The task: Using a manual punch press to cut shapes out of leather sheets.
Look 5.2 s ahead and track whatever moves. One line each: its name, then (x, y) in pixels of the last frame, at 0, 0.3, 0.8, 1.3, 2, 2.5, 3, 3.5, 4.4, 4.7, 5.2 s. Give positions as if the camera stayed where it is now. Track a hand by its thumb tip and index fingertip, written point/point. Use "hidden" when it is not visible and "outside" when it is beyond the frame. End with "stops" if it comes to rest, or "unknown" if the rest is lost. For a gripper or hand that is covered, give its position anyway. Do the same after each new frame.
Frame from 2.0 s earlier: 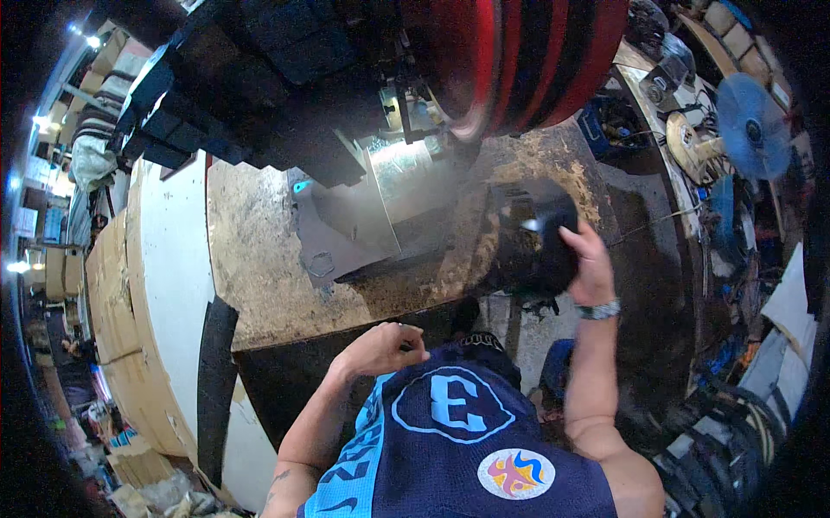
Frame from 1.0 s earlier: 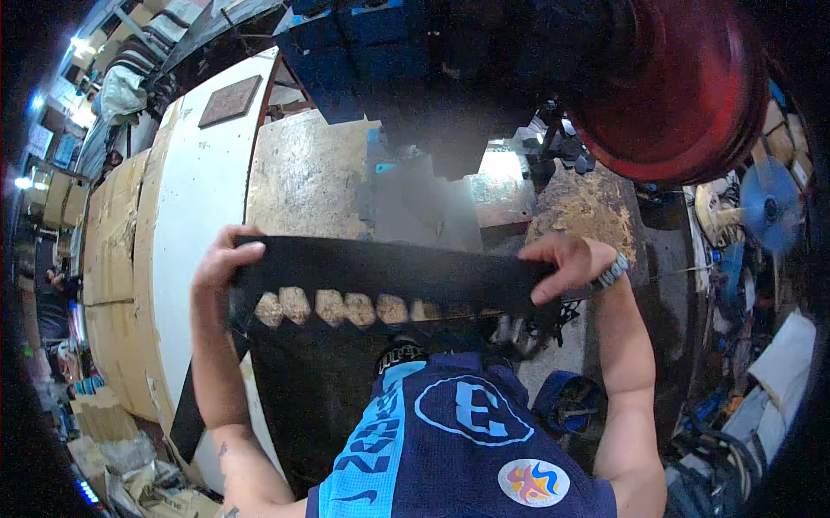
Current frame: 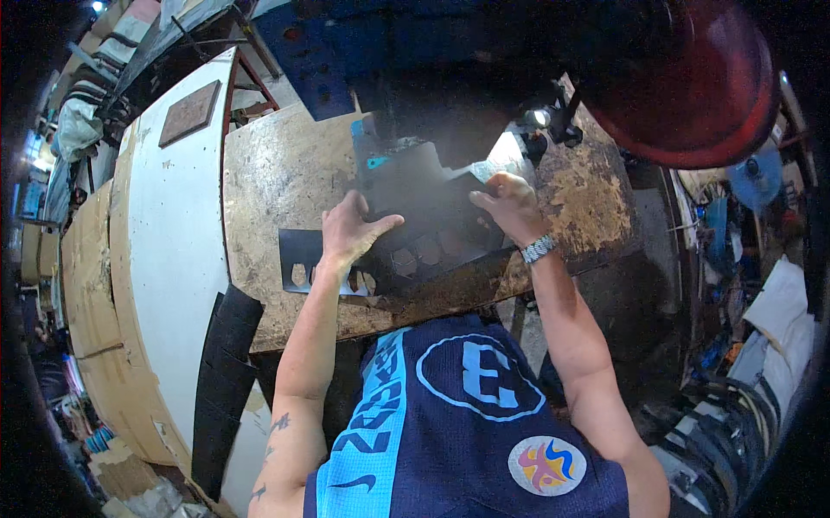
black leather strip with punched holes: (402, 240) (402, 211) (406, 196) (402, 187) (407, 191) (406, 188) (401, 188) (397, 192) (400, 192) (401, 195) (410, 249)
left hand: (395, 222)/(364, 213) (368, 177)/(350, 181) (386, 156)/(364, 163) (386, 149)/(369, 157) (381, 161)/(368, 162) (378, 159)/(369, 160) (384, 161)/(370, 160) (386, 164)/(370, 162) (387, 165)/(373, 165) (393, 171)/(379, 166) (410, 229)/(403, 218)
right hand: (476, 193)/(482, 190) (468, 184)/(480, 187) (474, 161)/(482, 163) (472, 154)/(482, 156) (467, 163)/(477, 160) (471, 179)/(480, 167) (519, 166)/(517, 149) (575, 137)/(563, 127) (567, 141)/(540, 153) (496, 180)/(503, 178) (484, 223)/(495, 204)

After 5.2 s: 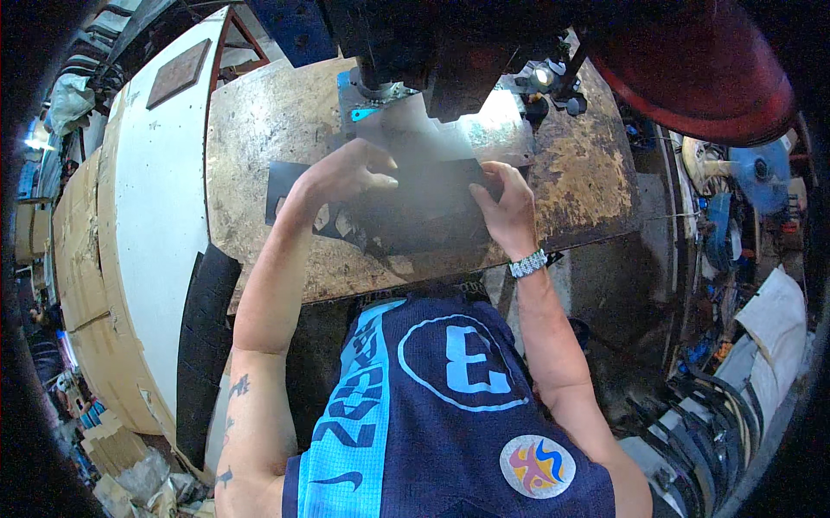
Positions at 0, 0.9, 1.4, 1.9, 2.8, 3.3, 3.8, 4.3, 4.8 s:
black leather strip with punched holes: (396, 207) (408, 212) (418, 216) (417, 244) (398, 149) (397, 137) (396, 146) stops
left hand: (397, 186)/(391, 175) (444, 191)/(449, 187) (429, 201)/(408, 191) (397, 233)/(408, 229) (375, 123)/(360, 124) (377, 107)/(362, 114) (380, 119)/(365, 116) (373, 122)/(361, 122) (375, 120)/(360, 122)
right hand: (478, 185)/(491, 166) (483, 198)/(486, 179) (576, 105)/(568, 110) (459, 258)/(458, 221) (482, 119)/(498, 120) (479, 108)/(503, 115) (479, 113)/(503, 116) (478, 115)/(497, 120) (484, 117)/(498, 120)

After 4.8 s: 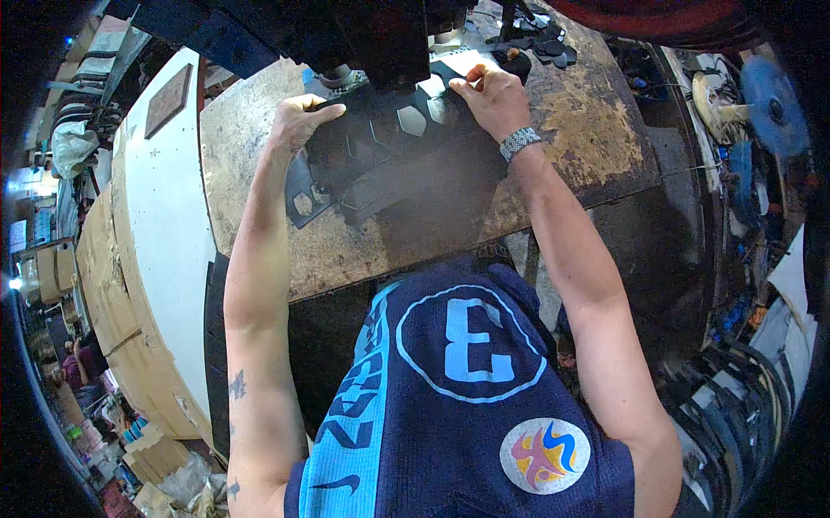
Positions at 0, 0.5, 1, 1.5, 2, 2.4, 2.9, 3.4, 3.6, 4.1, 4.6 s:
black leather strip with punched holes: (372, 133) (375, 134) (376, 132) (377, 133) (386, 182) (376, 197) (413, 183) (403, 202) (377, 217) (371, 218) (393, 145)
left hand: (343, 110)/(331, 115) (344, 113)/(331, 115) (346, 111)/(333, 116) (347, 112)/(334, 112) (382, 160)/(378, 142) (412, 166)/(425, 149) (409, 159)/(400, 156) (385, 188)/(401, 176) (390, 194)/(407, 185) (361, 208)/(372, 188) (356, 123)/(342, 127)
right hand: (453, 84)/(471, 85) (541, 51)/(518, 37) (540, 42)/(521, 39) (492, 79)/(489, 96) (442, 152)/(443, 122) (437, 161)/(436, 132) (545, 78)/(540, 75) (482, 195)/(482, 190) (433, 223)/(431, 186) (425, 201)/(430, 187) (456, 100)/(474, 95)

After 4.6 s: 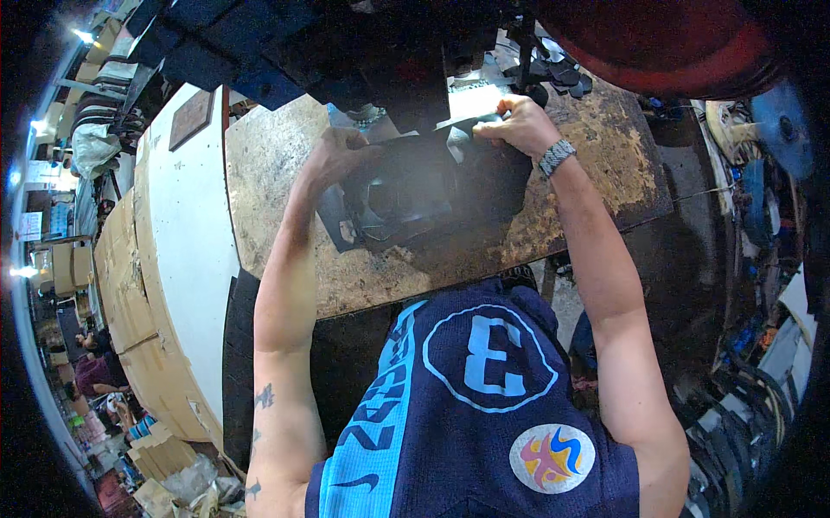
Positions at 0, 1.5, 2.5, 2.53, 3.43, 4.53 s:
black leather strip with punched holes: (415, 175) (413, 160) (415, 160) (414, 159) (401, 176) (427, 226)
left hand: (379, 152)/(366, 155) (368, 133)/(357, 135) (380, 130)/(369, 132) (379, 130)/(369, 132) (382, 142)/(371, 144) (436, 204)/(445, 201)
right hand: (475, 132)/(493, 126) (448, 193)/(451, 155) (528, 117)/(518, 96) (543, 104)/(524, 87) (465, 174)/(473, 151) (468, 209)/(465, 185)

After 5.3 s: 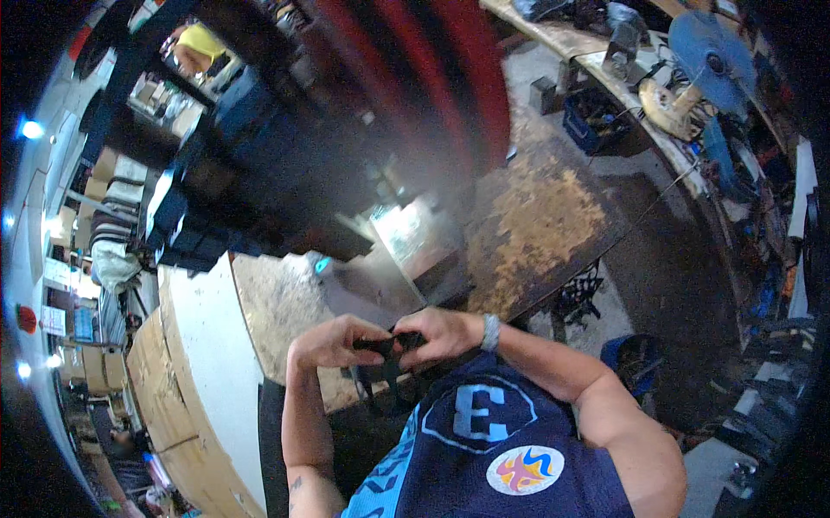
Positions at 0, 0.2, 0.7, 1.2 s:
black leather strip with punched holes: (386, 356) (385, 347) (385, 277) (374, 280)
left hand: (380, 364)/(394, 347) (345, 359)/(346, 344) (341, 274)/(334, 272) (332, 269)/(332, 276)
right hand: (407, 365)/(397, 346) (420, 331)/(420, 324) (414, 225)/(435, 197) (434, 239)/(434, 224)

